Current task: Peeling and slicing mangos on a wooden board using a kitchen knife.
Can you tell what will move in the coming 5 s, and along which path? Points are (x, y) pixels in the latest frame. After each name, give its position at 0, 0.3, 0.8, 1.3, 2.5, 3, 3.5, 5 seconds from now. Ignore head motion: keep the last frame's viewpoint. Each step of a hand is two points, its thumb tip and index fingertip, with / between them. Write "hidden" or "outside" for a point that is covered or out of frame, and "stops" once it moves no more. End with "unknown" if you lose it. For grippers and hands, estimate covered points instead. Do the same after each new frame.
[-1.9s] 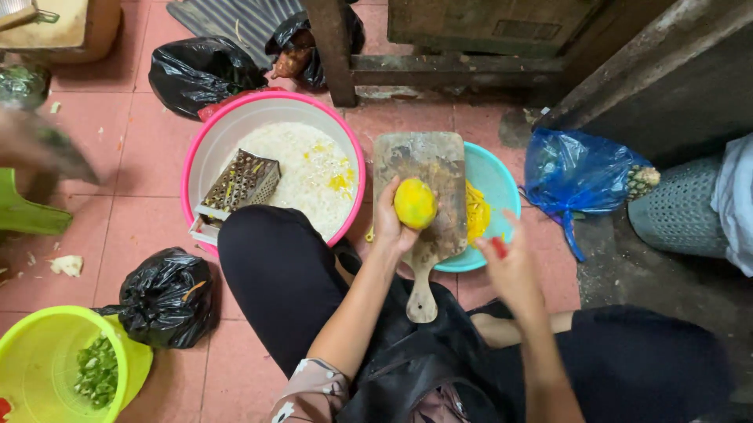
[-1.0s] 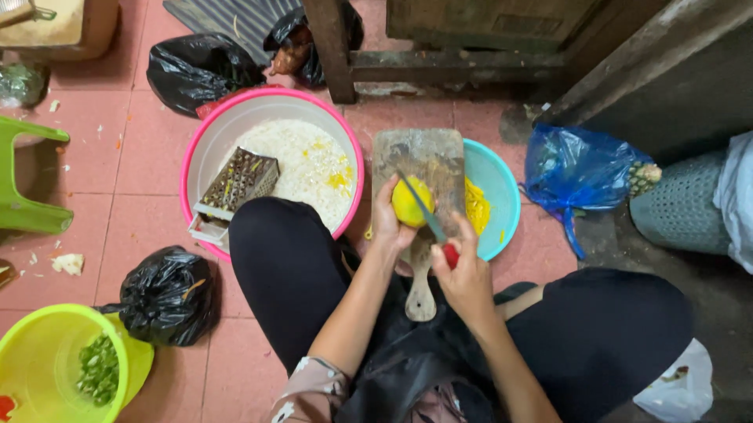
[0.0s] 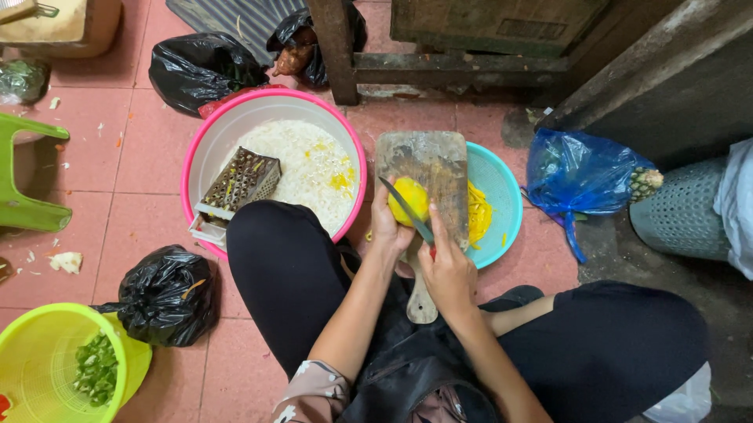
peeled yellow mango: (408, 201) (411, 203) (412, 208) (404, 207) (402, 213) (420, 217) (414, 214) (408, 214)
left hand: (389, 177)/(404, 179) (395, 182)/(403, 179) (394, 184)/(410, 179) (382, 184)/(401, 178) (386, 189)/(406, 185) (400, 206)/(404, 198) (409, 210)/(400, 199) (400, 208)/(394, 204)
right hand: (428, 242)/(429, 207) (426, 243)/(428, 203) (428, 249)/(437, 202) (424, 251)/(438, 207) (426, 251)/(438, 205) (431, 234)/(436, 210) (431, 241)/(441, 211) (435, 240)/(450, 228)

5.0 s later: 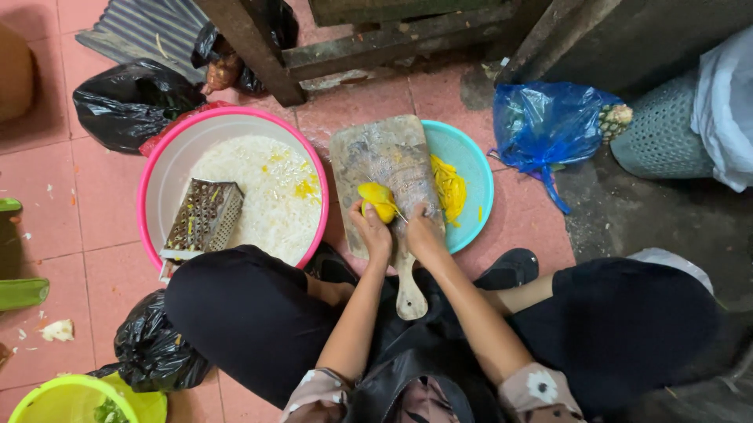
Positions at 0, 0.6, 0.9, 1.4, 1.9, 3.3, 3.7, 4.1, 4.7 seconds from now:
red-handled kitchen knife: (405, 219) (431, 197) (452, 214) (448, 211) (428, 219) (416, 226) (410, 208) (411, 210) (415, 203)
peeled yellow mango: (379, 204) (389, 215) (383, 213) (383, 213) (384, 215) (397, 198) stops
large mango cheek: hidden (365, 192) (370, 189) (372, 160) (390, 149) stops
left hand: (368, 201)/(362, 198) (362, 207)/(365, 202) (363, 204)/(358, 166) (362, 176)/(355, 149) (380, 219)/(359, 205) (403, 218)/(385, 188) (404, 218)/(386, 188) (403, 219)/(386, 189) (409, 214)/(389, 186)
right hand: (411, 225)/(424, 209) (433, 219)/(446, 204) (445, 232)/(457, 217) (445, 230)/(456, 217) (426, 236)/(436, 212) (428, 253)/(433, 236) (421, 231)/(425, 214) (420, 229)/(426, 213) (420, 224)/(428, 211)

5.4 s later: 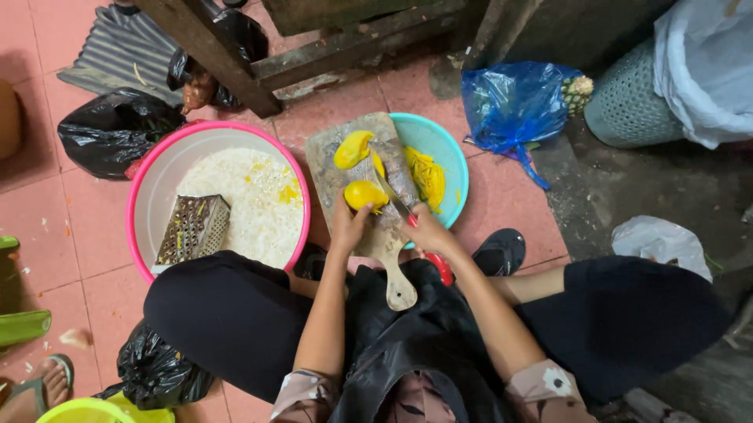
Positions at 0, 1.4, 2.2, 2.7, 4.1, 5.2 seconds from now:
red-handled kitchen knife: (401, 208) (415, 202) (444, 211) (397, 143) (410, 226) (416, 223)
peeled yellow mango: (365, 196) (374, 181) (374, 177) (377, 222) (385, 218) (376, 201)
small mango slice: (378, 163) (378, 163) (378, 163) (372, 146) (373, 152) (373, 152)
left hand: (373, 204)/(349, 187) (379, 183)/(357, 169) (382, 171)/(359, 160) (373, 215)/(360, 211) (391, 232)/(369, 211) (341, 183)/(380, 184)
right hand: (403, 227)/(414, 216) (422, 213)/(426, 211) (429, 219)/(445, 220) (391, 162)/(398, 158) (422, 245)/(426, 235) (410, 237)/(429, 206)

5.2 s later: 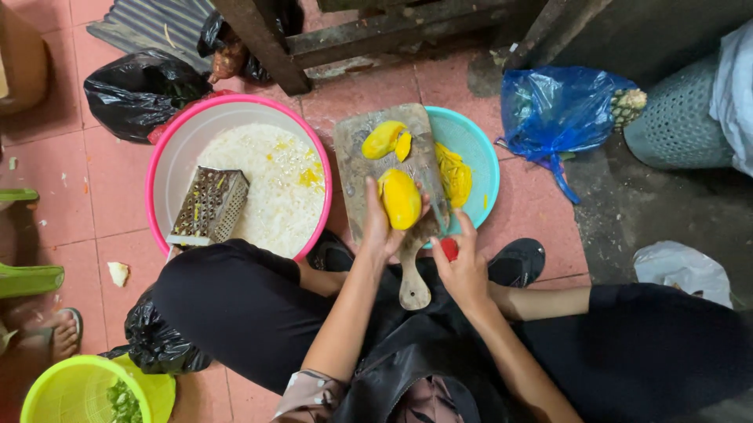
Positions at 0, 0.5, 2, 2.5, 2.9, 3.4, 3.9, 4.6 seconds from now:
red-handled kitchen knife: (442, 227) (416, 235) (395, 227) (391, 207) (380, 193) (397, 162) (388, 240) (390, 230)
peeled yellow mango: (400, 199) (403, 198) (386, 211) (384, 204) (365, 207) (365, 204) (369, 198) (388, 205)
pointed mango slice: hidden hidden hidden hidden (379, 188) (388, 178) (397, 169) (397, 169)
left hand: (369, 177)/(407, 182) (368, 186)/(393, 183) (358, 191)/(377, 191) (349, 188)/(378, 190) (341, 184)/(365, 186) (344, 187)/(365, 189) (336, 180)/(363, 186) (369, 187)/(385, 193)
right hand: (434, 240)/(459, 211) (411, 258)/(437, 217) (425, 232)/(421, 198) (415, 220)/(411, 185) (404, 201)/(395, 167) (401, 167)/(413, 149) (388, 254)/(404, 214) (391, 241)/(402, 203)

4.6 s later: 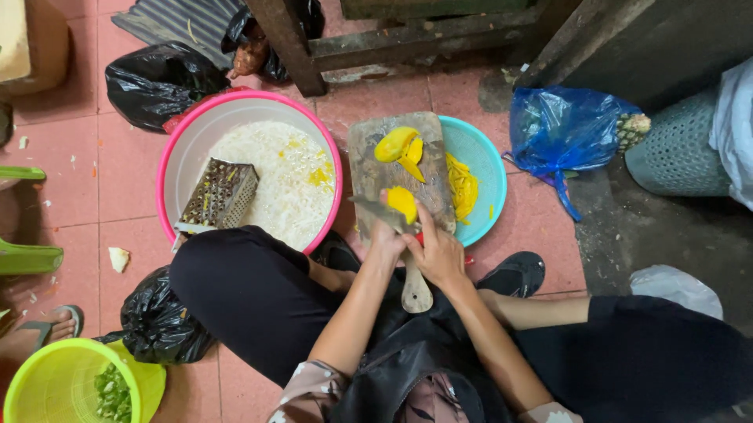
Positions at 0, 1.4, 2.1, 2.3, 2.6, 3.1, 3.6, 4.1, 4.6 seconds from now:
red-handled kitchen knife: (405, 227) (407, 229) (402, 225) (408, 231) (408, 225) (408, 222) (413, 217) (403, 190) (426, 158)
peeled yellow mango: (401, 204) (388, 204) (392, 206) (387, 208) (394, 208) (393, 211) (394, 208) (392, 206) (382, 203)
left hand: (384, 186)/(398, 193) (368, 186)/(383, 195) (373, 189)/(388, 195) (368, 189)/(384, 196) (373, 188)/(388, 196) (376, 184)/(391, 193) (379, 183)/(393, 191) (387, 182)/(398, 190) (367, 181)/(380, 188)
right hand: (405, 237)/(418, 201) (428, 245)/(430, 207) (427, 239)/(423, 203) (430, 242)/(427, 207) (428, 241)/(427, 203) (423, 237)/(421, 201) (429, 228)/(424, 196) (423, 201)/(414, 170) (429, 165)/(437, 138)

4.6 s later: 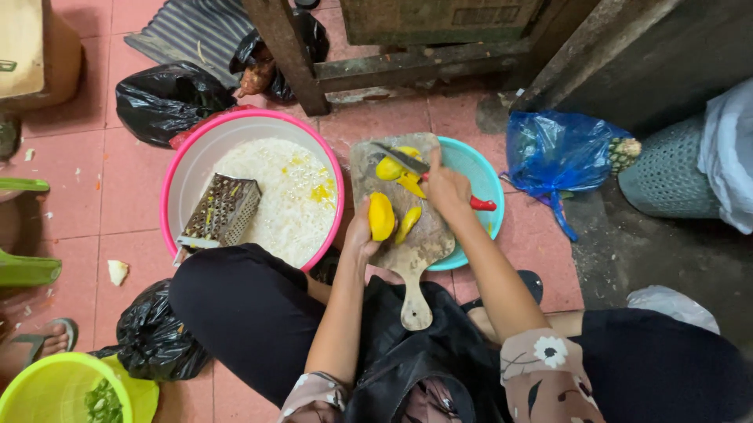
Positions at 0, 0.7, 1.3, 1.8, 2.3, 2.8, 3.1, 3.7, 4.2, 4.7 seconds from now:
red-handled kitchen knife: (424, 173) (417, 198) (450, 232) (471, 224) (481, 207) (504, 213) (511, 216) (416, 254) (409, 258) (416, 258)
peeled yellow mango: (380, 216) (373, 225) (422, 223) (441, 210) (425, 219) (417, 215) (416, 227) (405, 211) (407, 221) (404, 222)
long thin mango slice: (408, 223) (395, 199) (389, 195) stops
left hand: (366, 194)/(378, 202) (352, 198)/(391, 187) (399, 207)/(415, 211) (420, 208)/(432, 193) (403, 205)/(433, 205) (397, 197)/(429, 188) (383, 197)/(420, 181) (383, 186)/(400, 188) (393, 191)/(401, 188) (385, 195)/(397, 193)
right hand: (427, 179)/(434, 154) (417, 202)/(430, 189) (430, 247)/(445, 220) (449, 233)/(446, 247) (449, 218)/(469, 188) (481, 221)/(483, 203) (491, 226)/(496, 204) (413, 272)/(425, 221) (406, 275)/(423, 216) (407, 277)/(425, 217)

